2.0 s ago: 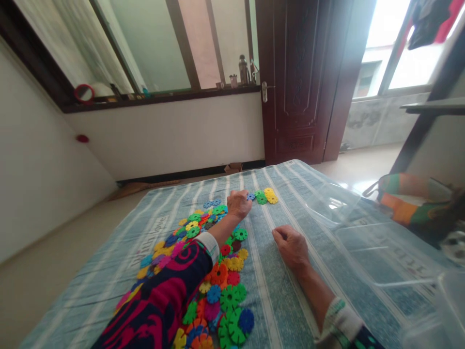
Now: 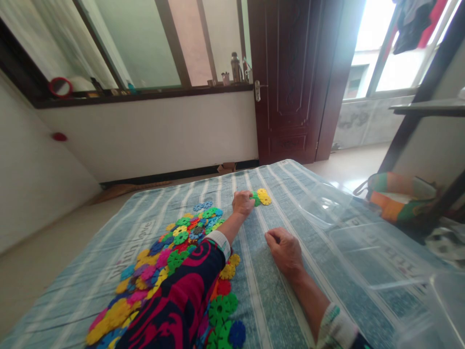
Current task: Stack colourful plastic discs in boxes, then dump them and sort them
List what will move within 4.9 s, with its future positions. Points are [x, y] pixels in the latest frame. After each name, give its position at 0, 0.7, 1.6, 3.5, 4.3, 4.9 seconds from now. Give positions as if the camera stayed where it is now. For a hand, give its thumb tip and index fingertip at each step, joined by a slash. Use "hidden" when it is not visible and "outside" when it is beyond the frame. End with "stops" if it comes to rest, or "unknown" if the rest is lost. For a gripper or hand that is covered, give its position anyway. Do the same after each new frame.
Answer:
left hand: [255, 199]/[252, 196] [255, 206]/[252, 202] [259, 206]/[259, 206] unknown

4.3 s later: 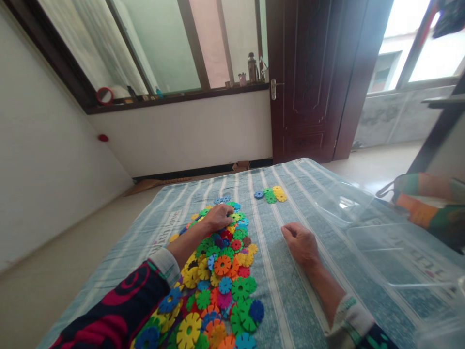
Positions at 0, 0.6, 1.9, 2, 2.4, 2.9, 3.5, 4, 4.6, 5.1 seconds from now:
small green plastic disc: hidden [233, 220] [269, 191] stops
left hand: [231, 220]/[232, 221] [234, 224]/[226, 226] [270, 191]/[266, 188] [269, 191]/[265, 188] [270, 203]/[265, 203] [271, 203]/[267, 203] [231, 209]/[232, 210] [230, 214]/[230, 217] [220, 231]/[219, 234] [211, 243]/[215, 237]

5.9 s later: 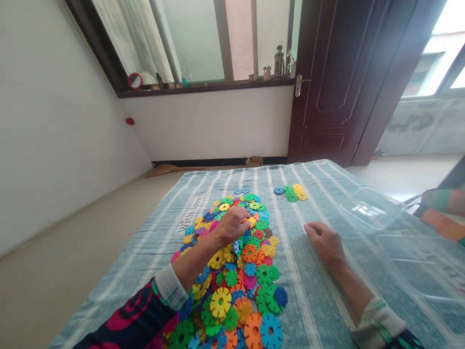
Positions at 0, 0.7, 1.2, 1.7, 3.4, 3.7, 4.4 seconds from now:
left hand: [248, 223]/[249, 226] [263, 211]/[258, 211] [280, 190]/[276, 186] [278, 188]/[275, 184] [278, 191]/[272, 187] [277, 190]/[272, 187] [276, 204]/[276, 203]

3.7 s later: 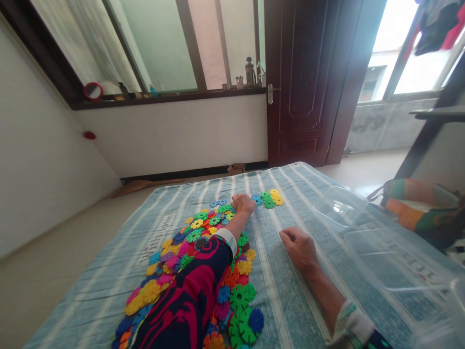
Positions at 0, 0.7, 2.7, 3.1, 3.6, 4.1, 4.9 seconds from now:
left hand: [256, 200]/[251, 196] [255, 215]/[255, 214] outside outside/[259, 345] [245, 327]/[248, 307] [235, 311]/[239, 302] [174, 269]/[180, 266]
right hand: [283, 232]/[279, 237] [282, 233]/[280, 238] [290, 236]/[288, 238] [292, 233]/[291, 236] [292, 230]/[293, 236] [293, 234]/[293, 239] [256, 285]/[254, 279]

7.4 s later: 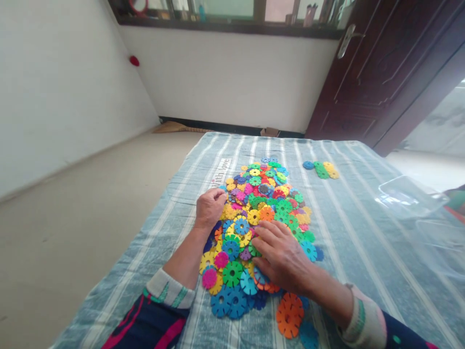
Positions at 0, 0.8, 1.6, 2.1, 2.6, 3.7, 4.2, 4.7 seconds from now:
right hand: [253, 259]/[251, 249] [262, 242]/[257, 246] [273, 230]/[268, 232] [273, 228]/[268, 232] [265, 250]/[260, 249] [244, 305]/[241, 278] [252, 229]/[252, 231] [283, 185]/[279, 191]

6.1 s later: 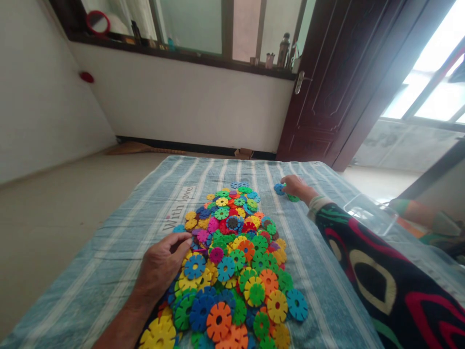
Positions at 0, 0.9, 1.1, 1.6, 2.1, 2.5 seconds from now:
blue plastic disc: [283, 185] [281, 188] [280, 190] [283, 195] stops
right hand: [284, 190]/[281, 184] [283, 194]/[277, 186] [284, 194]/[276, 188] [250, 240]/[248, 242] [213, 332]/[216, 310] [206, 328]/[211, 321]

